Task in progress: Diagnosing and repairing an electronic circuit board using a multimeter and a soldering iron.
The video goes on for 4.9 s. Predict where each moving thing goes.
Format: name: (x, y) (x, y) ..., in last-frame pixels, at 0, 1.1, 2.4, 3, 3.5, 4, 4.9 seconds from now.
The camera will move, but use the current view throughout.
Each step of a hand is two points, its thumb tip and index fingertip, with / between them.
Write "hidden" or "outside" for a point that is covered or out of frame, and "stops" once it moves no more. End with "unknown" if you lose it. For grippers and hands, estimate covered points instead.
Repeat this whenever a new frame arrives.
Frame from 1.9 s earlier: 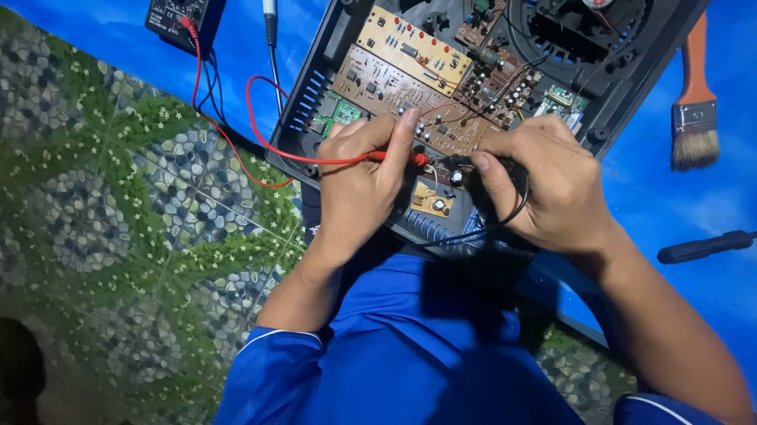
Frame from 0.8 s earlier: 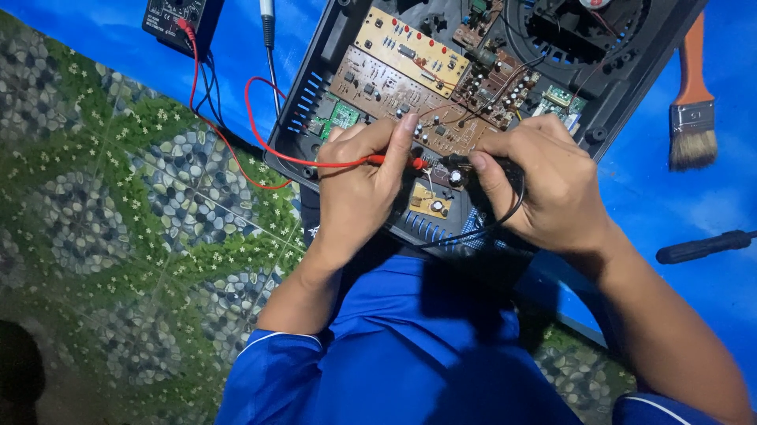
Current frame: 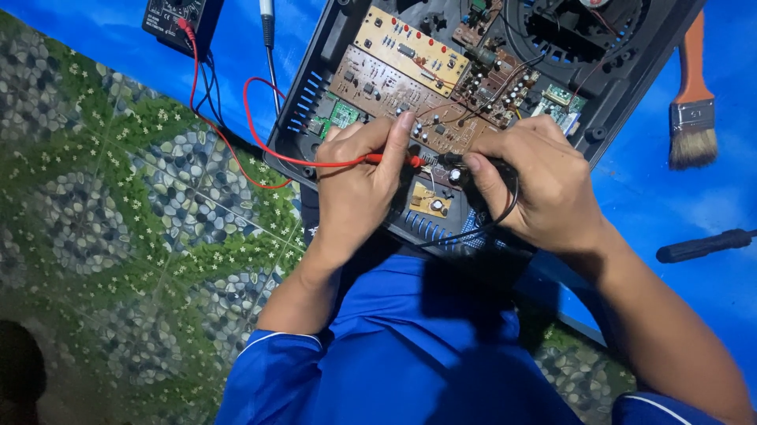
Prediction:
red multimeter probe: (393, 159) (388, 160) (385, 160) (339, 152) (358, 150) (351, 137) (352, 141)
black multimeter probe: (468, 162) (465, 162) (466, 162) (456, 150) (440, 145) (439, 147) (441, 156)
left hand: (408, 121)/(396, 157) (402, 122)/(395, 146) (395, 121)/(385, 159) (339, 107)/(334, 158) (361, 107)/(355, 152) (355, 92)/(352, 134) (358, 95)/(364, 117)
right hand: (470, 158)/(474, 152) (468, 161)/(472, 155) (466, 162)/(471, 155) (459, 153)/(463, 146) (442, 145)/(443, 134) (444, 144)/(446, 135) (444, 150)/(447, 140)

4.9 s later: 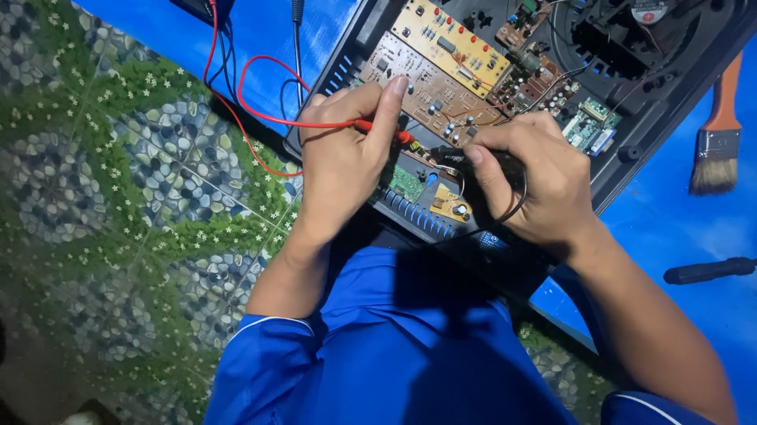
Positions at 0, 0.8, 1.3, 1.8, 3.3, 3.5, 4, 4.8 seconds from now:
red multimeter probe: (384, 131) (367, 141) (378, 148) (365, 146) (360, 147) (359, 143) (359, 145) (355, 151)
black multimeter probe: (467, 157) (468, 160) (461, 165) (463, 161) (448, 162) (457, 147) (436, 132) (433, 140)
left hand: (400, 84)/(398, 108) (379, 91)/(365, 143) (390, 104)/(377, 146) (375, 101)/(366, 147) (368, 101)/(356, 149) (366, 97)/(357, 142) (365, 101)/(357, 143) (364, 112)/(356, 150)
right hand: (472, 151)/(476, 142) (473, 155)/(475, 150) (461, 163)/(464, 159) (470, 160)/(470, 157) (450, 168)/(453, 164) (464, 152)/(465, 146) (442, 131)/(445, 123) (447, 131)/(449, 129)

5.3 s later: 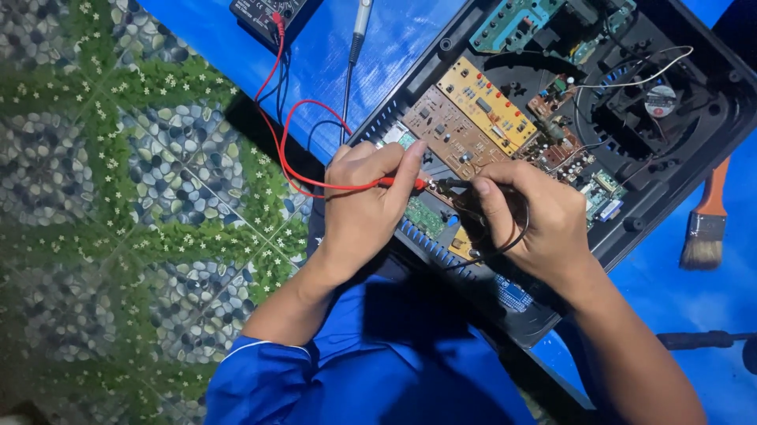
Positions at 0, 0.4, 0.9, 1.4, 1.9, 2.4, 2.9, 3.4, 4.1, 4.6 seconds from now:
red multimeter probe: (403, 183) (404, 183) (403, 183) (399, 182) (401, 183) (399, 182) (400, 182) (372, 170) (370, 165) (443, 205)
black multimeter probe: (471, 184) (471, 184) (470, 185) (467, 184) (467, 184) (467, 186) (466, 187) (469, 184) (544, 170) (584, 241)
left hand: (423, 146)/(406, 185) (422, 145)/(407, 185) (423, 144)/(406, 186) (417, 142)/(392, 187) (420, 145)/(404, 185) (420, 141)/(398, 186) (421, 143)/(400, 187) (384, 125)/(369, 174) (374, 120)/(371, 158) (464, 170)/(440, 205)
right hand: (482, 176)/(474, 179) (480, 177)/(474, 181) (480, 178)/(473, 182) (478, 178)/(472, 180) (476, 180)/(470, 181) (477, 181)/(470, 182) (476, 184)/(470, 182) (481, 181)/(472, 179) (571, 174)/(574, 171) (613, 249)/(618, 246)

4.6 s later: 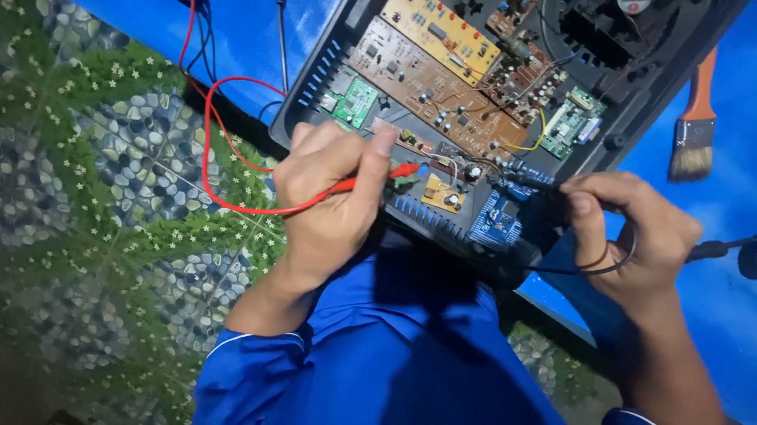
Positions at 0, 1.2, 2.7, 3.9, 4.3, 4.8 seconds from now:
red multimeter probe: (376, 177) (414, 192) (408, 200) (411, 204) (415, 209) (419, 211)
black multimeter probe: (546, 188) (507, 220) (467, 226) (475, 238) (486, 236) (487, 233)
left hand: (391, 136)/(375, 177) (436, 158)/(419, 187) (431, 169)/(412, 201) (435, 175)/(416, 205) (440, 178)/(417, 213) (443, 182)/(426, 213)
right hand: (577, 192)/(581, 188) (521, 225)/(528, 228) (478, 240)/(485, 234) (486, 253)/(491, 244) (504, 244)/(507, 247) (500, 240)/(508, 249)

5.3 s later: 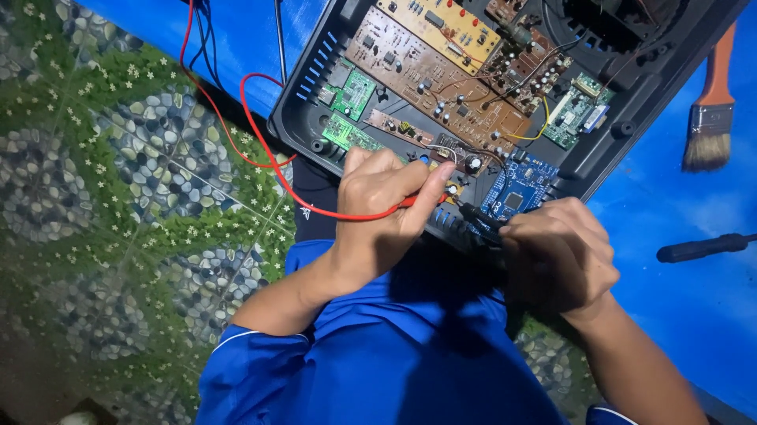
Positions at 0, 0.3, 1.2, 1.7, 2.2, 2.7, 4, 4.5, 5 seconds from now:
red multimeter probe: (423, 201) (422, 200) (428, 204) (405, 194) (394, 186) (417, 187) (390, 158) (304, 125) (297, 87)
black multimeter probe: (488, 221) (489, 222) (490, 230) (490, 230) (525, 221) (564, 202) (665, 163) (653, 155) (635, 113)
left hand: (446, 169)/(420, 208) (444, 170)/(425, 204) (457, 169)/(416, 212) (424, 152)/(403, 203) (404, 150)/(393, 188) (429, 152)/(416, 191) (393, 107)/(400, 164) (282, 56)/(319, 120) (278, 8)/(316, 83)
right hand: (504, 232)/(510, 238) (506, 233)/(509, 238) (502, 248)/(503, 234) (498, 249)/(502, 235) (545, 235)/(550, 234) (600, 209)/(605, 212) (708, 169)/(707, 171) (699, 156)/(673, 155) (668, 131)/(657, 124)

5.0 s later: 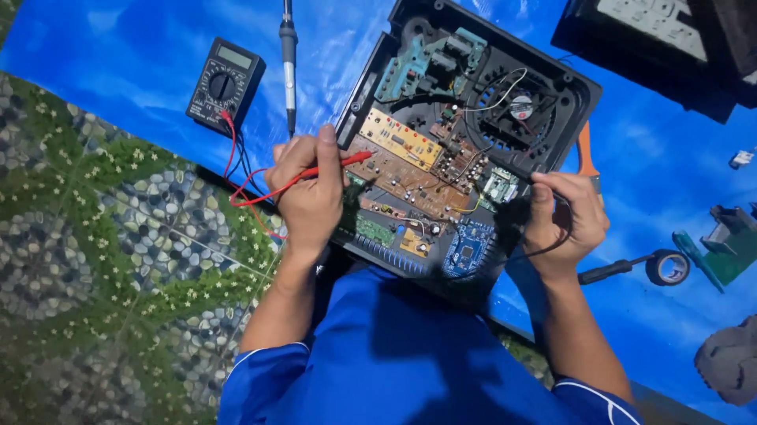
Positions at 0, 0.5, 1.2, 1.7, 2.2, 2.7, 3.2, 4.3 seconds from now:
red multimeter probe: (336, 165) (348, 153) (349, 143) (350, 145) (337, 142) (326, 137) (327, 111) (359, 57)
black multimeter probe: (522, 172) (560, 180) (680, 189) (558, 170) (469, 144) (459, 135) (474, 106) (420, 46)
left hand: (330, 126)/(345, 162) (340, 117)/(349, 165) (341, 110)/(346, 154) (342, 114)/(351, 152) (331, 105)/(339, 147) (319, 105)/(332, 140) (319, 73)/(335, 110) (363, 21)/(364, 53)
right hand: (537, 182)/(534, 177) (596, 193)/(582, 190) (679, 226)/(687, 220) (570, 179)/(574, 175) (487, 141)/(482, 140) (477, 132)/(469, 130) (495, 99)/(488, 100) (426, 39)/(428, 34)

